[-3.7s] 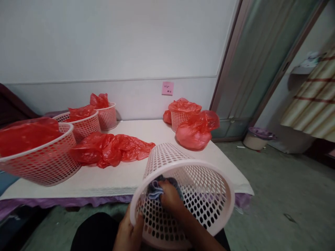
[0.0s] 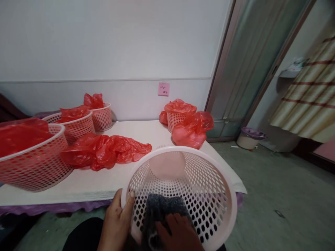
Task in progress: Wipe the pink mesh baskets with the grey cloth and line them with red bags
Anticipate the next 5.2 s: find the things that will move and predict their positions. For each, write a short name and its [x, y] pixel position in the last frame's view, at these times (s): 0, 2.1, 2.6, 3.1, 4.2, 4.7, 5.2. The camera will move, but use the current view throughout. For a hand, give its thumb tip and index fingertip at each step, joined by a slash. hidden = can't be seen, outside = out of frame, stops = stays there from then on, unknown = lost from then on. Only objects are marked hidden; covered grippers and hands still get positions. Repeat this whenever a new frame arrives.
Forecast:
pink mesh basket: [178, 195] [176, 190] [169, 189] [169, 187] [184, 195] [171, 190] [167, 189]
grey cloth: [163, 213] [149, 213] [145, 208] [142, 203] [176, 186] [168, 209] [162, 215]
left hand: [134, 192]/[134, 189] [133, 193]/[134, 182] [129, 181]/[129, 173] [128, 196]/[129, 185] [141, 209]/[143, 192] [128, 189]/[129, 177] [125, 177]/[126, 169]
right hand: [161, 228]/[158, 220] [149, 223]/[146, 217] unknown

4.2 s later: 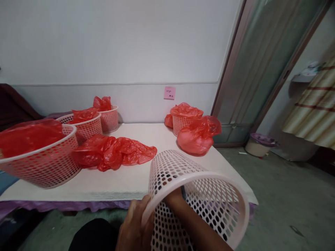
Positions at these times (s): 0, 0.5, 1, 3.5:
pink mesh basket: [192, 201] [178, 195] [174, 194] [178, 195]
grey cloth: [182, 192] [174, 215] [168, 221] [167, 222]
left hand: [149, 213]/[150, 196] [135, 192]/[136, 180] [133, 179]/[134, 171] [138, 181]/[139, 176]
right hand: [162, 183]/[158, 179] [178, 230]/[172, 230] [158, 236]/[156, 229] [165, 238]/[160, 230]

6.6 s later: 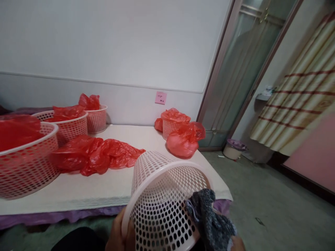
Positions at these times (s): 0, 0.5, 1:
grey cloth: hidden [192, 196] [164, 195]

